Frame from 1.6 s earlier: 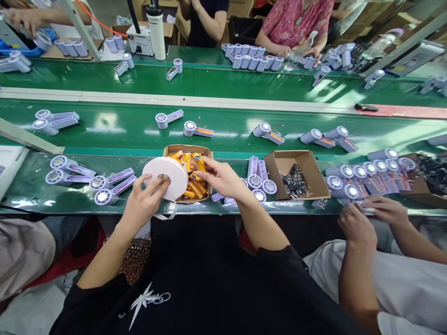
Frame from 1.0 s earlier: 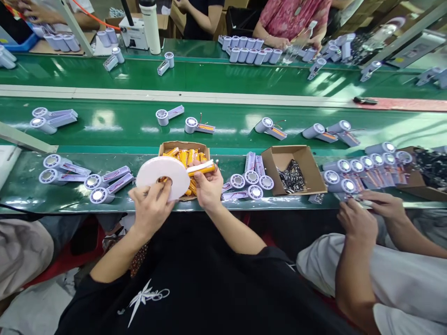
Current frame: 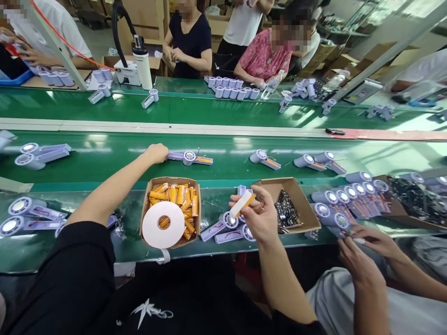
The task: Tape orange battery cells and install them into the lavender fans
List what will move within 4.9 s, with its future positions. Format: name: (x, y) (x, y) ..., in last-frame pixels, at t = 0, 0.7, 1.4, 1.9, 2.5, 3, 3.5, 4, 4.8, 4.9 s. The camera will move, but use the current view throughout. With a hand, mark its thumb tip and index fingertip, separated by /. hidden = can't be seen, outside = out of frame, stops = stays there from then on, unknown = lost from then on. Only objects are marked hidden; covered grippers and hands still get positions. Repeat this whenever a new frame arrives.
white tape roll: (163, 224) (163, 224) (163, 224) (157, 218) (129, 219) (149, 218) (148, 219) (143, 219) (160, 221) (161, 221)
orange battery cell: (243, 203) (179, 152) (186, 162) (218, 165) stops
lavender handheld fan: (172, 155) (171, 158) (179, 159) (210, 162) stops
orange battery cell: hidden hidden hidden hidden (186, 206) (197, 199) (190, 198) (194, 189) (188, 205) (189, 206)
left hand: (166, 158)/(165, 157) (174, 154)/(174, 155) (180, 167)/(183, 159) (149, 233)/(155, 223) (130, 240)/(130, 221) (142, 238)/(153, 222) (141, 238)/(151, 222) (137, 240)/(145, 226) (150, 234)/(167, 222) (151, 233)/(168, 222)
right hand: (237, 204)/(247, 189) (178, 158)/(176, 151) (191, 176)/(185, 169) (170, 267)/(167, 256) (182, 214)/(186, 212) (194, 206)/(193, 193) (184, 203)/(179, 183) (191, 209)/(190, 177) (183, 219)/(177, 206) (185, 219)/(180, 209)

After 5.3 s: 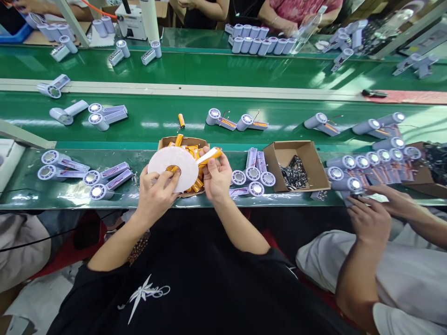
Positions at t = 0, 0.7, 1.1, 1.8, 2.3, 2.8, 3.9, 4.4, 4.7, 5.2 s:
white tape roll: (173, 169) (183, 172) (183, 172) (183, 172) (183, 172) (183, 172) (174, 163) (166, 148) (163, 154) (174, 163)
orange battery cell: (209, 156) (266, 169) (258, 149) (139, 86) (175, 101) (212, 116) stops
orange battery cell: (182, 120) (182, 120) (182, 120) (182, 120) (182, 120) (195, 112) (305, 143) (180, 222) (226, 178) (221, 180)
lavender handheld fan: (108, 118) (110, 117) (149, 114) (148, 113) (145, 105) (202, 114) stops
lavender handheld fan: (105, 109) (105, 109) (105, 109) (105, 109) (105, 109) hidden (120, 151) stops
left hand: (177, 186)/(180, 169) (137, 123)/(136, 124) (147, 129)/(148, 130) (159, 123)/(161, 122) (164, 122)/(165, 122) unknown
right hand: (207, 158)/(209, 149) (262, 172)/(273, 163) (254, 153)/(268, 142) (165, 127)/(162, 121) (167, 133)/(166, 131) (204, 128)/(204, 120) (235, 163)/(235, 142) (182, 223)/(177, 204) (213, 184)/(208, 155) (207, 183)/(199, 154)

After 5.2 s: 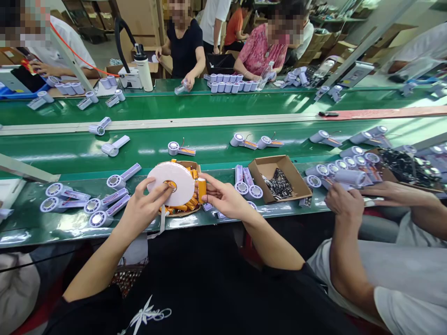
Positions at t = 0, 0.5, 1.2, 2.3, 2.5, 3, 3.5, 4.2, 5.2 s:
white tape roll: (171, 184) (174, 182) (174, 193) (172, 190) stops
orange battery cell: (203, 191) (202, 189) (231, 154) (196, 210) (189, 206) (205, 189) (179, 143) (164, 149) (174, 152)
lavender handheld fan: (115, 146) (115, 146) (115, 146) (115, 146) (115, 146) (138, 146) (156, 153) (161, 154) (167, 149)
left hand: (156, 197)/(175, 188) (164, 196)/(181, 186) (175, 211)/(180, 197) (200, 206)/(205, 208) (199, 207)/(203, 208) (143, 146)/(140, 146) (152, 159)/(156, 158) (162, 152)/(163, 152) (167, 203)/(170, 201)
right hand: (200, 199)/(192, 175) (200, 196)/(191, 175) (231, 158)/(243, 143) (183, 219)/(187, 211) (184, 222)/(185, 212) (204, 203)/(206, 189) (184, 166)/(184, 155) (165, 157)/(166, 151) (195, 207)/(199, 212)

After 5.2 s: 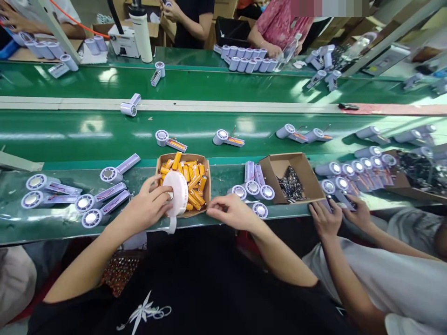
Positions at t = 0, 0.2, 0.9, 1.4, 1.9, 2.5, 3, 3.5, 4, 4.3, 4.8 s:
white tape roll: (175, 193) (181, 195) (173, 190) (169, 187) (173, 182) (171, 182) (171, 182) (171, 182) (171, 182) (171, 182) (168, 180)
lavender handheld fan: (131, 105) (131, 105) (131, 105) (131, 105) (131, 105) (131, 105) (157, 100) (155, 120) (154, 139) (153, 135) (183, 140)
orange battery cell: hidden hidden hidden (210, 181) (204, 181) (262, 153) (273, 149) (169, 126) (166, 141) (169, 142) (175, 143)
left hand: (169, 202)/(173, 200) (170, 208)/(182, 196) unknown
right hand: (203, 210)/(206, 213) (187, 218)/(190, 214) (194, 199)/(194, 191) (205, 181)/(205, 171) (196, 185)/(196, 171) (265, 154)/(270, 145) (268, 155)/(276, 147) (161, 130)/(160, 121) (163, 144)/(164, 138) (161, 147)/(164, 143) (210, 186)/(206, 184)

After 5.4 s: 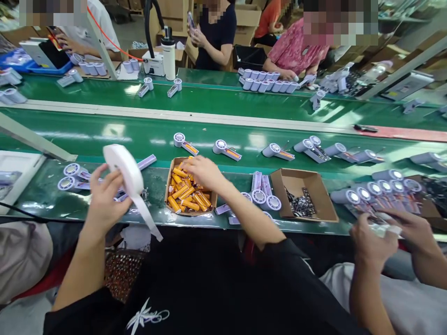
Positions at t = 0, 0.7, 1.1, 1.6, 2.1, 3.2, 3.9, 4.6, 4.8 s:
white tape roll: (124, 168) (169, 183) (182, 184) (191, 181) (191, 181) (191, 181) (186, 178) (166, 181) (161, 181)
lavender handheld fan: (142, 165) (142, 165) (142, 165) (138, 168) (164, 149) (170, 148) (207, 146) stops
orange battery cell: (182, 171) (193, 178) (216, 175) (262, 181) (202, 142) (175, 150) (194, 152) stops
left hand: (132, 189)/(131, 176) (161, 196)/(175, 184) (183, 205)/(192, 189) (148, 171)/(146, 168) (164, 150)/(164, 149) (173, 142)/(173, 143) (181, 196)/(185, 183) unknown
right hand: (188, 175)/(178, 172) (194, 177)/(192, 171) (206, 181)/(209, 167) (257, 182)/(268, 170) (197, 147)/(200, 134) (180, 152)/(180, 151) (213, 205)/(208, 200) (182, 217)/(177, 216) (205, 181)/(192, 180)

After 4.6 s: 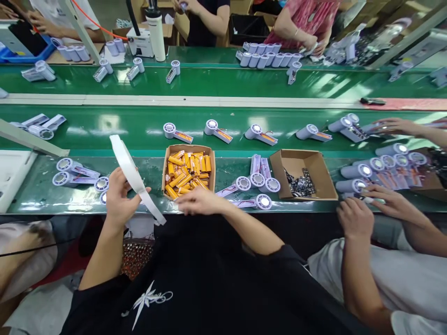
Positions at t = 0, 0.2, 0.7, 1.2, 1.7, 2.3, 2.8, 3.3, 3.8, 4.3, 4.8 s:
white tape roll: (161, 169) (156, 170) (169, 177) (171, 172) stops
orange battery cell: hidden (193, 160) (193, 171) (311, 126) (341, 200) (287, 164) (175, 126) (174, 134) (181, 134) (186, 134) hidden
lavender handheld fan: (254, 202) (254, 202) (254, 202) (254, 202) (274, 206) (195, 124) (165, 130) (168, 129) (174, 131) (176, 132) (181, 129)
right hand: (179, 204)/(175, 203) (202, 168)/(188, 167) (190, 179)/(195, 176) (295, 134)/(284, 130) (345, 203)/(335, 187) (282, 167)/(295, 150) (171, 129)/(171, 124) (171, 140)/(172, 136) (177, 134)/(175, 134) (183, 133)/(179, 132) (183, 137)/(185, 139)

